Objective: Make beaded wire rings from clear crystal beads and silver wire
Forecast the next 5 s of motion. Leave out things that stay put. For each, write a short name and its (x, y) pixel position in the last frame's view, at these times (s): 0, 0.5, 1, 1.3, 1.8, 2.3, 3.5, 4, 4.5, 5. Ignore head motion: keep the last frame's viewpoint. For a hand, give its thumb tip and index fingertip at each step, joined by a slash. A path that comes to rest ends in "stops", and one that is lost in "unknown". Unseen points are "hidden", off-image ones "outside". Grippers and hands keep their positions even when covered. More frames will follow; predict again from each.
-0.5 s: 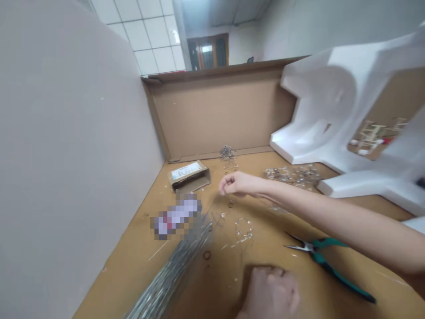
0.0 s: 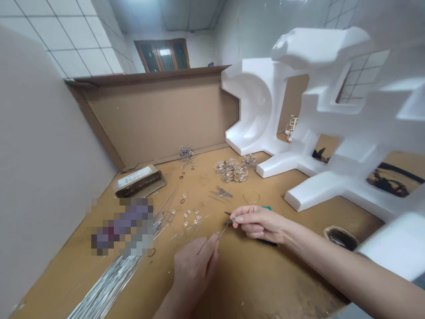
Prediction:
curved silver wire strand: (222, 232) (229, 241) (227, 242) (226, 242) (229, 244) (233, 250) (231, 238) (229, 242) (232, 242) (233, 241)
clear crystal beads: (234, 221) (236, 231) (236, 230) (234, 232) (237, 235) (236, 245) (243, 214) (240, 220) (237, 225) (236, 228)
left hand: (214, 244)/(219, 238) (220, 253)/(226, 244) (220, 253)/(226, 248) (218, 253)/(224, 250) (220, 254)/(226, 254) (230, 257)/(229, 262) (221, 255)/(223, 264) (222, 255)/(222, 265) (223, 256)/(224, 267) (224, 257)/(224, 268)
right hand: (238, 222)/(234, 221) (239, 233)/(233, 229) (237, 234)/(234, 229) (236, 233)/(233, 230) (236, 237)/(234, 234) (236, 237)/(232, 241) (244, 213)/(238, 209) (242, 217)/(235, 214) (238, 217)/(234, 221) (237, 222)/(232, 226)

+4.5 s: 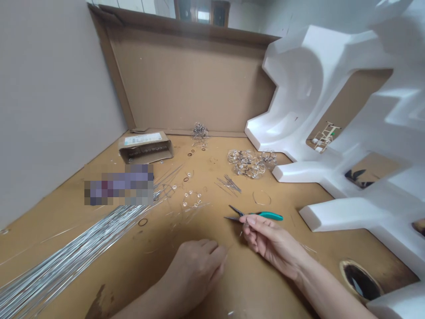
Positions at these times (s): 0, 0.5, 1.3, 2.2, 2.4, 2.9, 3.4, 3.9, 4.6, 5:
curved silver wire strand: (234, 243) (234, 242) (233, 248) (218, 235) (216, 232) (215, 234) (220, 238) (219, 232) (228, 251) (222, 234)
clear crystal beads: (244, 227) (243, 229) hidden (217, 235) (215, 231) (215, 234) (220, 238) (218, 232) (216, 229) (215, 227)
left hand: (219, 255)/(217, 266) (219, 255)/(217, 267) (221, 259)/(219, 267) (205, 240)/(214, 225) (179, 202)/(180, 197) (200, 222)/(203, 222) (201, 216)/(205, 214) (203, 216)/(204, 217) (233, 250)/(230, 252) (235, 252)/(228, 260)
right hand: (249, 219)/(242, 221) (246, 224)/(238, 225) (244, 239)/(241, 235) (245, 222)/(237, 224) (245, 223)/(237, 224) (248, 218)/(243, 217) (258, 216)/(253, 218) (252, 225)/(242, 225) (234, 262)/(228, 263) (231, 263)/(227, 268)

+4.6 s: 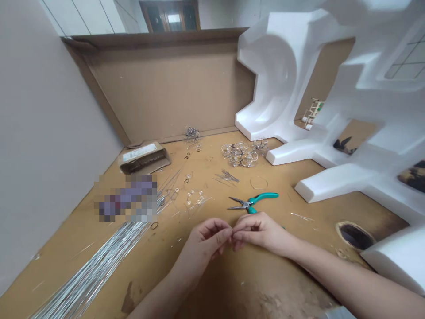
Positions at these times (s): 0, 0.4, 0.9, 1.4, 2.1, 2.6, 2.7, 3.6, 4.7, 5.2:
curved silver wire strand: (230, 231) (222, 219) (222, 221) (223, 212) (224, 217) (227, 230) (229, 231) (234, 231) stops
clear crystal beads: (217, 216) (215, 214) (221, 219) (223, 212) (224, 217) (227, 230) (229, 231) (234, 231) (233, 236) (234, 235)
left hand: (233, 230)/(232, 233) (234, 230)/(230, 239) (236, 245)/(228, 253) (204, 207)/(204, 204) (210, 214)/(214, 209) (216, 221)/(217, 225) (223, 227)/(224, 230) (228, 235)/(232, 240) stops
right hand: (235, 239)/(232, 241) (233, 241)/(232, 246) (234, 256)/(231, 259) (244, 207)/(240, 210) (252, 199)/(247, 204) (246, 216)/(247, 223) (242, 229)/(243, 235) (237, 237)/(244, 242) (235, 232)/(242, 241) (235, 238)/(241, 246)

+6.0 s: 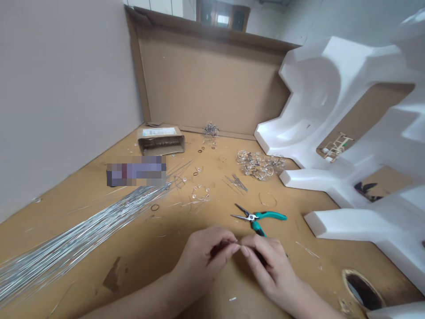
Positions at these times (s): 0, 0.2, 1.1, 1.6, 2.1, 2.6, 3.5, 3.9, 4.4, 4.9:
curved silver wire strand: (240, 245) (240, 246) (239, 246) (240, 254) (241, 247) (240, 246) (239, 249) (235, 246) (236, 244) (227, 244)
clear crystal beads: hidden hidden (240, 248) (240, 256) (242, 251) hidden hidden hidden hidden (225, 247)
left hand: (236, 245)/(235, 249) (236, 247)/(235, 253) (234, 244)/(237, 255) (234, 243)/(235, 255) (237, 245)/(236, 255) (234, 247)/(234, 258) (231, 250)/(226, 266) (229, 247)/(224, 256) (231, 241)/(228, 251) (223, 228)/(226, 231)
right hand: (245, 252)/(241, 255) (245, 253)/(240, 256) (244, 246)/(243, 254) (245, 240)/(246, 252) (245, 247)/(243, 256) (243, 250)/(242, 257) (248, 259)/(238, 258) (242, 253)/(234, 258) (240, 247)/(237, 253) (261, 233)/(261, 210)

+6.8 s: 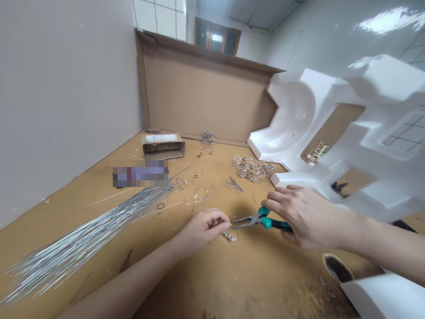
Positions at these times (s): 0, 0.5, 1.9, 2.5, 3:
teal-handled needle-nose pliers: (266, 221) (266, 222) (274, 227) (268, 214) (247, 219)
curved silver wire strand: (230, 234) (229, 232) (226, 241) (226, 244) (226, 240)
clear crystal beads: (229, 237) (228, 234) (225, 246) (225, 249) (226, 245)
left hand: (228, 225)/(228, 230) (227, 224)/(229, 229) (229, 219)/(224, 224) (228, 216)/(223, 220) (227, 213)/(223, 218)
right hand: (287, 227)/(277, 219) (288, 228)/(281, 223) (301, 236)/(289, 232) (280, 225)/(278, 220) (248, 225)/(246, 211)

